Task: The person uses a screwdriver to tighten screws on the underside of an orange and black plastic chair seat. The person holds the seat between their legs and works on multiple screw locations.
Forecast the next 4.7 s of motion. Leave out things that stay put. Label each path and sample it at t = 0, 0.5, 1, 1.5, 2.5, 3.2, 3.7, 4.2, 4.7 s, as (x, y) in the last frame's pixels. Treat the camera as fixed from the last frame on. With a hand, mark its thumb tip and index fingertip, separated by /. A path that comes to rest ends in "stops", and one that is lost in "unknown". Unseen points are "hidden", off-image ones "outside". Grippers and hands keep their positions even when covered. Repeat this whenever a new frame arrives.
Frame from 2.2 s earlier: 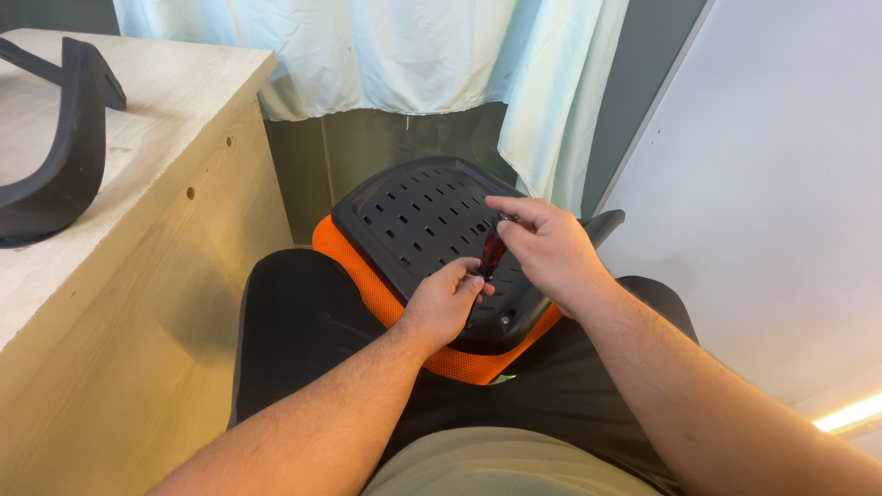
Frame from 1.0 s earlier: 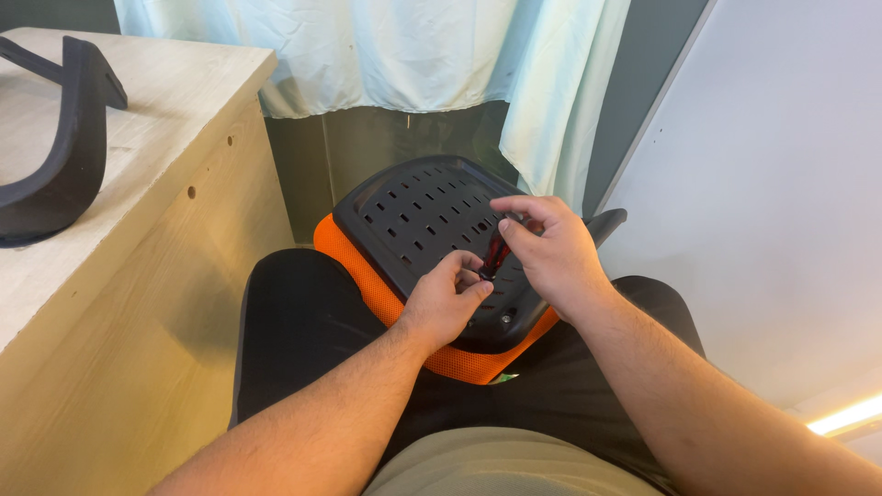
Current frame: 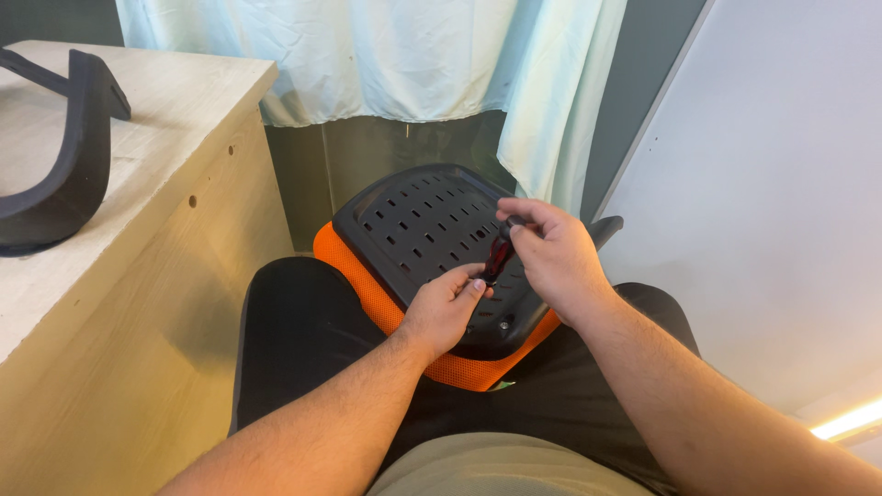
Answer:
left hand: (483, 281)/(488, 267) (485, 290)/(478, 277) (468, 322)/(471, 315) (470, 329)/(466, 323) (470, 328)/(463, 321) (469, 325)/(472, 313) (483, 288)/(490, 255) (484, 270)/(487, 257) (487, 273)/(494, 264)

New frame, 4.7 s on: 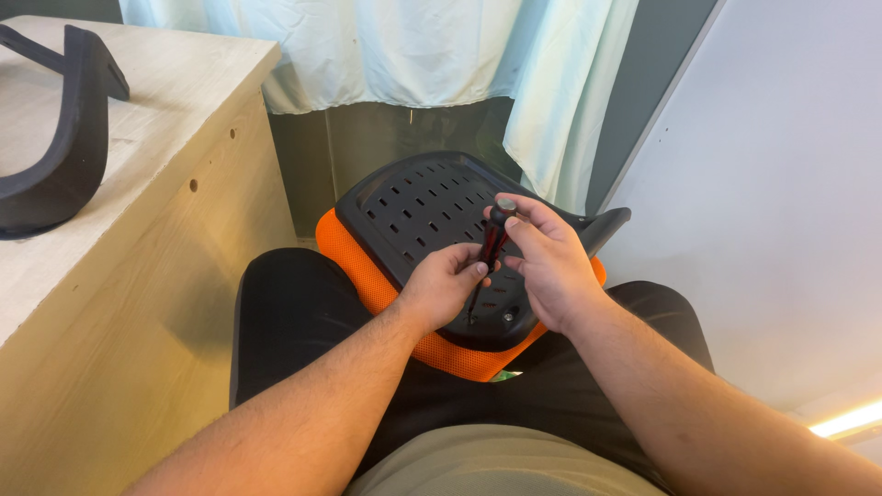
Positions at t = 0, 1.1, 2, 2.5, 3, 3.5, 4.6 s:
left hand: (489, 265)/(497, 256) (498, 269)/(506, 260) (493, 272)/(502, 260) (490, 275)/(493, 266) (490, 273)/(494, 264) (485, 280)/(478, 265) (472, 318)/(473, 310)
right hand: (515, 217)/(501, 201) (532, 206)/(503, 210) (519, 203)/(499, 210) (516, 200)/(494, 206) (505, 203)/(496, 198) (504, 203)/(492, 197) (490, 215)/(482, 198)

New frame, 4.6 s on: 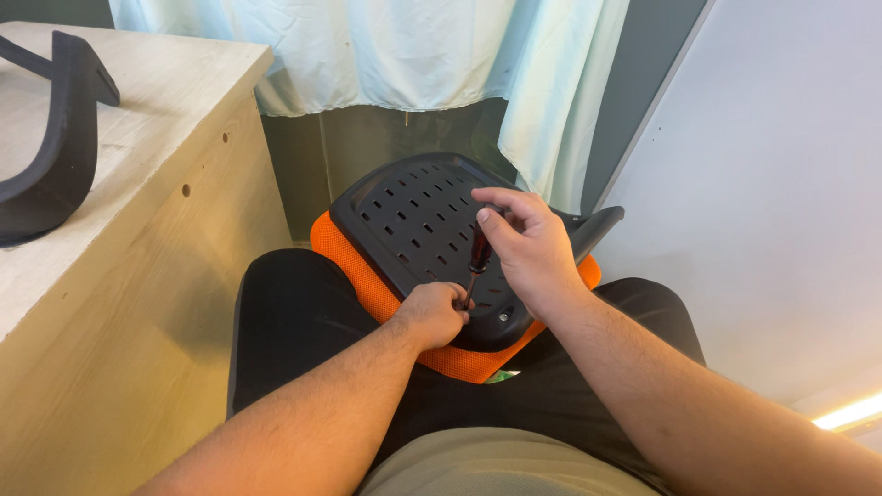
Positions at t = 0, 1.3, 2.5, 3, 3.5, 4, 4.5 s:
left hand: (467, 317)/(468, 310) (491, 278)/(485, 262) (483, 265)/(489, 258) (487, 266)/(493, 262) (483, 265)/(492, 256) stops
right hand: (483, 214)/(475, 198) (508, 197)/(496, 203) (514, 199)/(494, 201) (512, 198)/(492, 202) (515, 199)/(499, 201) (523, 199)/(503, 195) (510, 200)/(499, 188)

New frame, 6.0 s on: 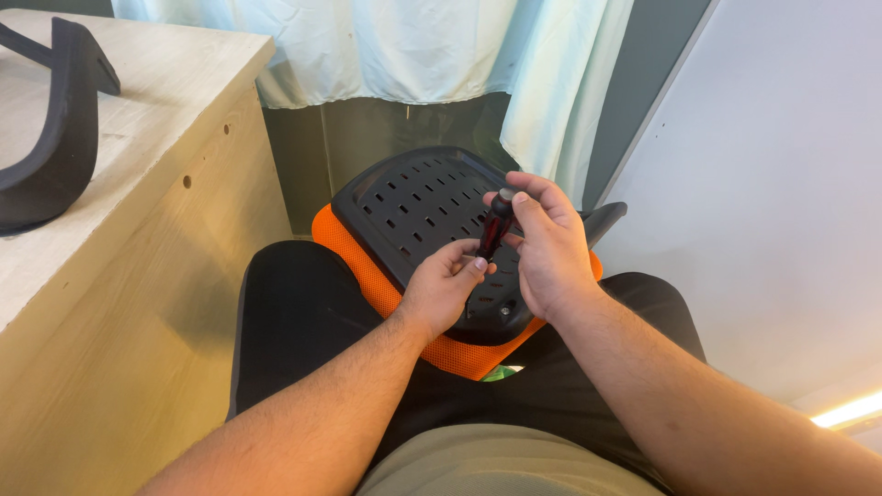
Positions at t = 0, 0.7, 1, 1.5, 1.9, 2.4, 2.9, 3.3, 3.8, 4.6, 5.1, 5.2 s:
left hand: (483, 260)/(489, 246) (481, 261)/(483, 250) (479, 257)/(485, 247) (482, 261)/(485, 250) (479, 259)/(485, 249) (479, 259)/(485, 249) (481, 261)/(485, 252) (482, 260)/(486, 250) (480, 256)/(486, 248) (470, 243)/(480, 244) (467, 234)/(474, 244) (468, 233)/(474, 251)

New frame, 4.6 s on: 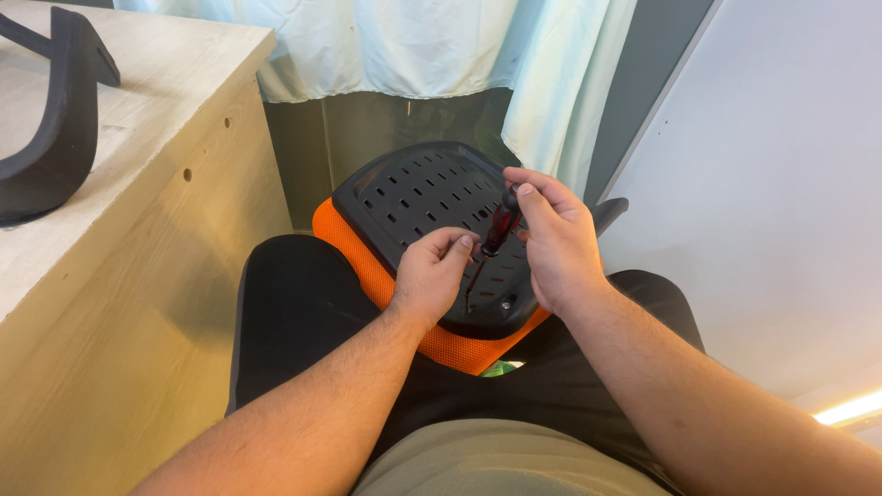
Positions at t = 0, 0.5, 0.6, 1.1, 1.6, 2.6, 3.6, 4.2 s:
red and black screwdriver: (495, 236) (498, 234) (498, 233) (494, 237) (501, 228) (507, 223) (502, 234) (498, 228)
left hand: (471, 239)/(481, 241) (468, 231)/(476, 241) (470, 229)/(476, 248) (472, 229)/(478, 251) (485, 210)/(499, 217) (508, 200)/(518, 193) (507, 196)/(515, 204) (491, 229)/(500, 209)

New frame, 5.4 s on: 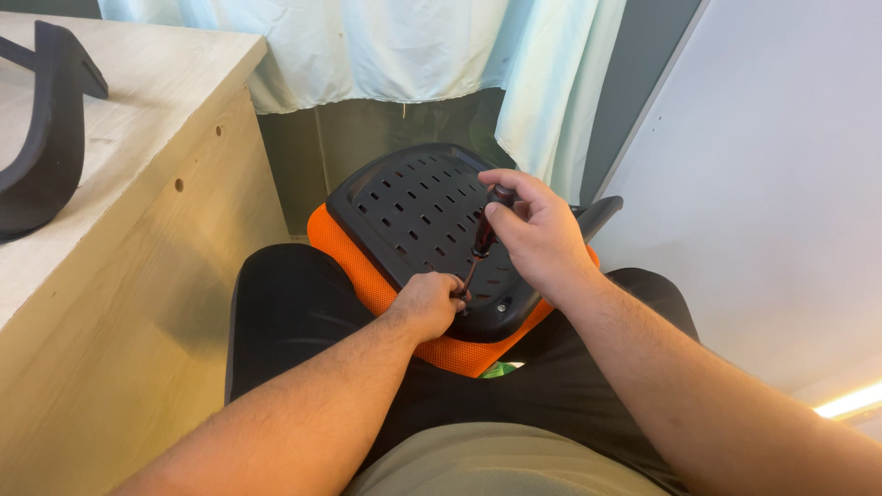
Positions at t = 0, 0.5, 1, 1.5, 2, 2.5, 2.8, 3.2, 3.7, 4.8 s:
right hand: (490, 209)/(482, 181) (493, 225)/(487, 173) (497, 217)/(496, 176) (501, 214)/(500, 176) (509, 216)/(507, 179) (513, 217)/(511, 181) (513, 216)/(513, 178) (512, 214)/(514, 178) (507, 214)/(509, 179) (490, 213)/(485, 176)

